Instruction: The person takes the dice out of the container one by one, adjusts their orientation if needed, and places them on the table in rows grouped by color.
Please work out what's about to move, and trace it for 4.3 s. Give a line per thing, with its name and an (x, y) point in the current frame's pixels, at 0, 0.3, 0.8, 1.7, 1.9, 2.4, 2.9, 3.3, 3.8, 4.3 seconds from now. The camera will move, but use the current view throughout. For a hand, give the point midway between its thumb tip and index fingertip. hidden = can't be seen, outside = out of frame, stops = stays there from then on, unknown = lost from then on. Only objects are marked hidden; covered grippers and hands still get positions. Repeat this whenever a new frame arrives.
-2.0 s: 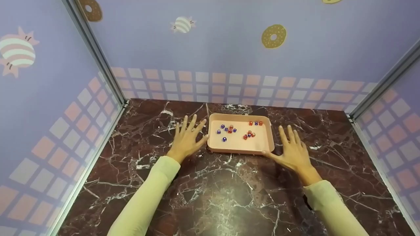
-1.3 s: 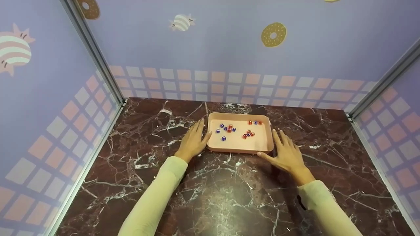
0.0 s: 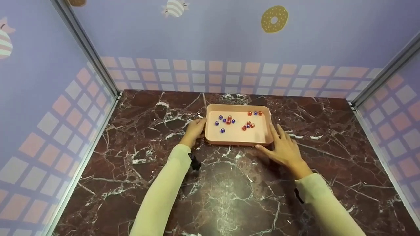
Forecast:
red die: (228, 121) (228, 121) (228, 121) (228, 121) (228, 121) (229, 121) (230, 122) (229, 123) (229, 126) (227, 133)
right hand: (262, 132) (260, 130) (245, 125) (228, 120) (227, 120) (226, 120) (229, 122) (227, 122) (227, 124) (225, 132)

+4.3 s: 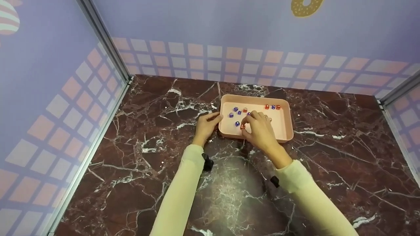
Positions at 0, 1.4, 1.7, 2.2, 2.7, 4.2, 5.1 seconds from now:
red die: (243, 127) (228, 153) stops
right hand: (241, 126) (229, 152) (228, 152) (225, 149) (241, 129) (247, 108) (244, 109)

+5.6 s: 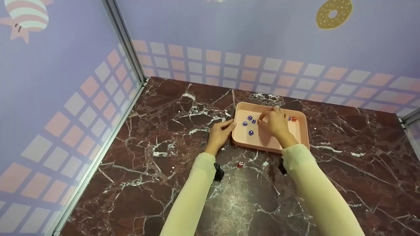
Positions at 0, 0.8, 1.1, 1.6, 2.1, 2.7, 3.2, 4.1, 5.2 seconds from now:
red die: (259, 121) (258, 123) (257, 127) (259, 135) (257, 148) (253, 161) (252, 167) stops
right hand: (258, 120) (256, 122) (255, 125) (256, 134) (254, 146) (251, 158) (250, 164) (249, 165) (278, 132)

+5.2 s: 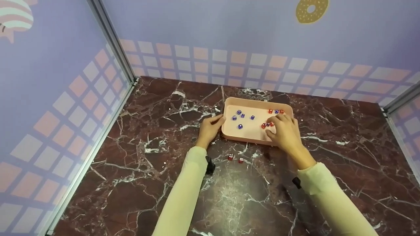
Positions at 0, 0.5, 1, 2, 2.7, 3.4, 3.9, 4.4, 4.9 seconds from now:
red die: (263, 126) (263, 126) (264, 125) (259, 133) (251, 156) (247, 161) (249, 161) stops
right hand: (265, 124) (265, 123) (263, 124) (258, 132) (250, 154) (246, 159) (247, 158) (250, 158) (265, 134)

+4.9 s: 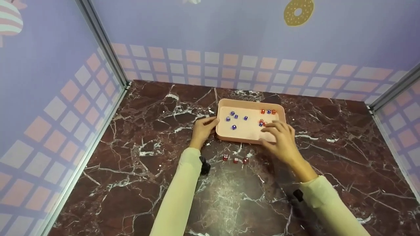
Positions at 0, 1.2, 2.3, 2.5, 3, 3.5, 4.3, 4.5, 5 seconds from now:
red die: (265, 124) (265, 124) (266, 127) (266, 127) (265, 132) (261, 144) (256, 160) stops
right hand: (258, 133) (268, 120) (265, 125) (266, 125) (264, 131) (259, 141) (254, 158) stops

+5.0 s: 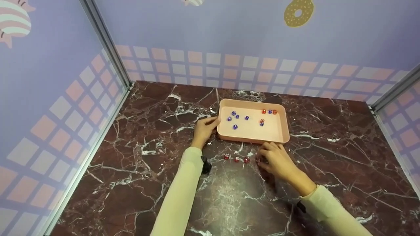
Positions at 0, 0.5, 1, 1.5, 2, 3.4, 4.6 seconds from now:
right hand: (256, 159) (255, 156) (254, 146) (263, 128) (264, 120) (260, 120) (261, 122)

